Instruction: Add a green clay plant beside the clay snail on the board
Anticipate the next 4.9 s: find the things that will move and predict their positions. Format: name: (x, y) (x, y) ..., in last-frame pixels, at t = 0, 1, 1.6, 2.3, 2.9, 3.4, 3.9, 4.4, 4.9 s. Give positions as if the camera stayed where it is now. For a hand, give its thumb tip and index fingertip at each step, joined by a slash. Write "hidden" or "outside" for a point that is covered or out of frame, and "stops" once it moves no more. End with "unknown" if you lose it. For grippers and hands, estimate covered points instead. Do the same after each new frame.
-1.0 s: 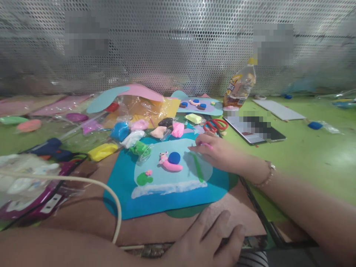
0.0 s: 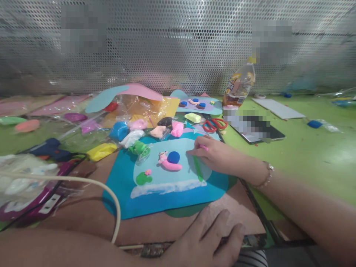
pink clay sculpting tool: (202, 148) (200, 148) (200, 148) (203, 141) (201, 141) (202, 140) (206, 135) (207, 133) (204, 137)
left hand: (234, 254)/(239, 229) (235, 255)/(239, 229) (234, 256)/(239, 229) (234, 256)/(239, 229) (235, 257)/(240, 231) (233, 254)/(240, 230) (237, 256)/(241, 232) (234, 256)/(249, 245) (231, 248)/(243, 228)
right hand: (200, 153)/(188, 156) (199, 146)/(192, 149) (200, 146)/(191, 149) (192, 151)/(192, 152) (190, 153)/(191, 152) (190, 152)/(192, 153) (202, 143)/(190, 143) (205, 140)/(196, 141) (200, 144)/(193, 146)

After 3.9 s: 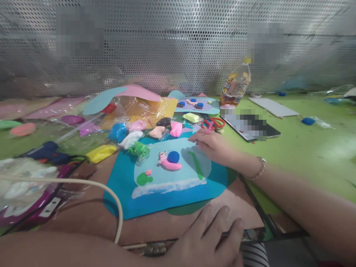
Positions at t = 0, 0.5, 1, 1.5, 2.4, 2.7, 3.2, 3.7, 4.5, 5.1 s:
pink clay sculpting tool: (205, 134) (205, 132) (203, 136) (199, 142) (204, 138) stops
left hand: (238, 251)/(241, 227) (235, 251)/(248, 239) (231, 243)/(243, 223) (213, 193)/(198, 163) (211, 190)/(195, 165) (212, 189)/(195, 165) (211, 189)/(196, 164) (213, 194)/(198, 165) (212, 191)/(197, 163) (211, 188)/(198, 162)
right hand: (201, 142)/(189, 143) (203, 140)/(195, 141) (199, 144)/(192, 146) (202, 142)/(191, 146) (197, 148)/(191, 152) (197, 148)/(191, 152) (197, 149)/(193, 154) (197, 148)/(193, 153) (196, 150)/(191, 153) (199, 146)/(194, 150)

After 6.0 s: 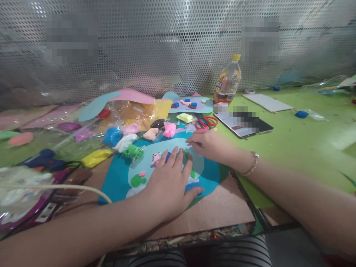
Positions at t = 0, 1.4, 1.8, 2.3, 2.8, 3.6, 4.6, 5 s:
left hand: (203, 188)/(191, 161) (224, 245)/(240, 235) (225, 245)/(242, 234) (226, 245)/(242, 233) (224, 246)/(241, 235) (225, 244)/(241, 234) (228, 244)/(238, 228) (196, 174)/(183, 154)
right hand: (193, 143)/(187, 145) (192, 148)/(187, 150) (190, 149)/(187, 151) (190, 148)/(187, 150) (188, 149)/(186, 150) (189, 150)/(185, 153) (191, 152)/(183, 154) (191, 152)/(185, 156)

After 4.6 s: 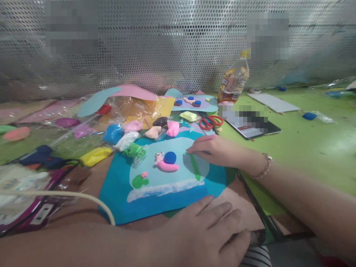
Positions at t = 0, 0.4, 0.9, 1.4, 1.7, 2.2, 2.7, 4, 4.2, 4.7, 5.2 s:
left hand: (237, 254)/(247, 236) (201, 176)/(187, 154) (199, 174)/(188, 154) (197, 173)/(188, 155) (197, 173)/(188, 155) (197, 173)/(187, 155) (197, 173)/(187, 156) (196, 173)/(186, 153) stops
right hand: (196, 152)/(187, 154) (196, 152)/(189, 156) (197, 150)/(191, 154) (196, 146)/(190, 152) (196, 147)/(190, 152) (198, 149)/(191, 153) (197, 147)/(190, 151) (198, 146)/(194, 149) stops

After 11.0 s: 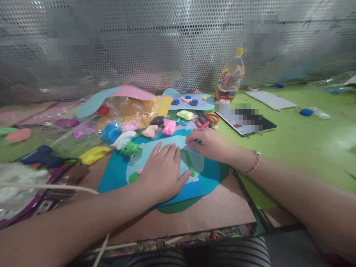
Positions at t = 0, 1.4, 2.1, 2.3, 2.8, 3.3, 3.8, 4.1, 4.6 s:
right hand: (194, 141)/(187, 145) (189, 143)/(185, 146) (188, 146)/(183, 150) stops

